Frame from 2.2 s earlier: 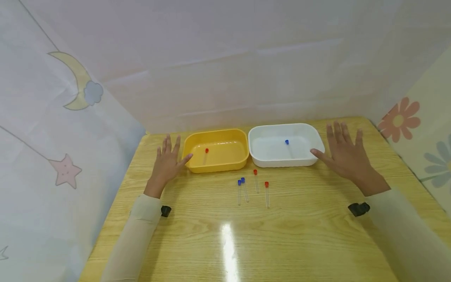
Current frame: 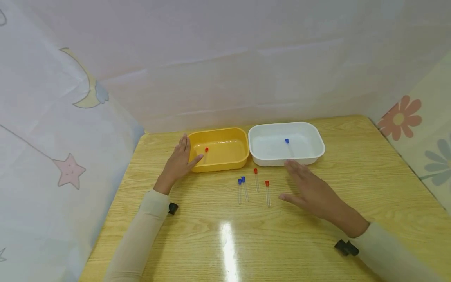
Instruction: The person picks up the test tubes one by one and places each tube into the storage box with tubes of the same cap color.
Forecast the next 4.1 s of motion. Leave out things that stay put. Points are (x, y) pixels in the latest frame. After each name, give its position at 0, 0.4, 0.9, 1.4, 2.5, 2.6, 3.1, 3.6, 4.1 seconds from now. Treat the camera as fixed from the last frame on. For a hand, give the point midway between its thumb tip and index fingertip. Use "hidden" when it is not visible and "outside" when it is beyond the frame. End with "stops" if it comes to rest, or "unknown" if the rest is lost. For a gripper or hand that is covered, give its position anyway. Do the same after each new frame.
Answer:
right hand: (289, 180) (285, 182) (280, 185) (275, 188) (273, 193) stops

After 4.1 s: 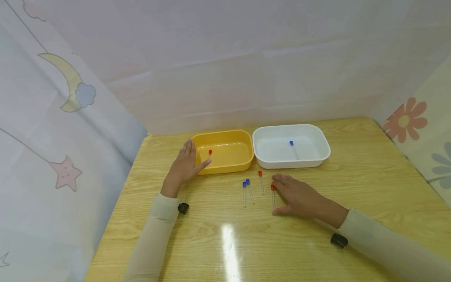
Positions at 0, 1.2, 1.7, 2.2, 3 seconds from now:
red-capped test tube: (273, 197) (269, 195) (266, 192) (260, 189) (252, 177)
right hand: (277, 198) (274, 197) (272, 193) (264, 189) (255, 178)

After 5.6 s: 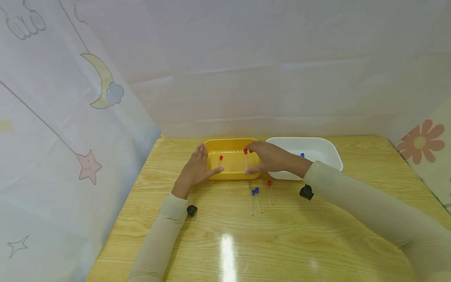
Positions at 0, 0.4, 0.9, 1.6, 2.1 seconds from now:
red-capped test tube: (247, 161) (244, 158) (241, 157) (236, 158) (235, 157)
right hand: (249, 162) (246, 160) (244, 158) (240, 159) (237, 158)

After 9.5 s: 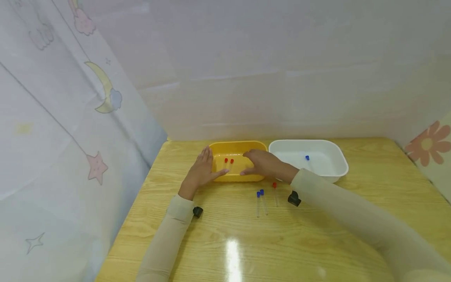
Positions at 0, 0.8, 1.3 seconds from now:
right hand: (246, 165) (251, 171) (256, 173)

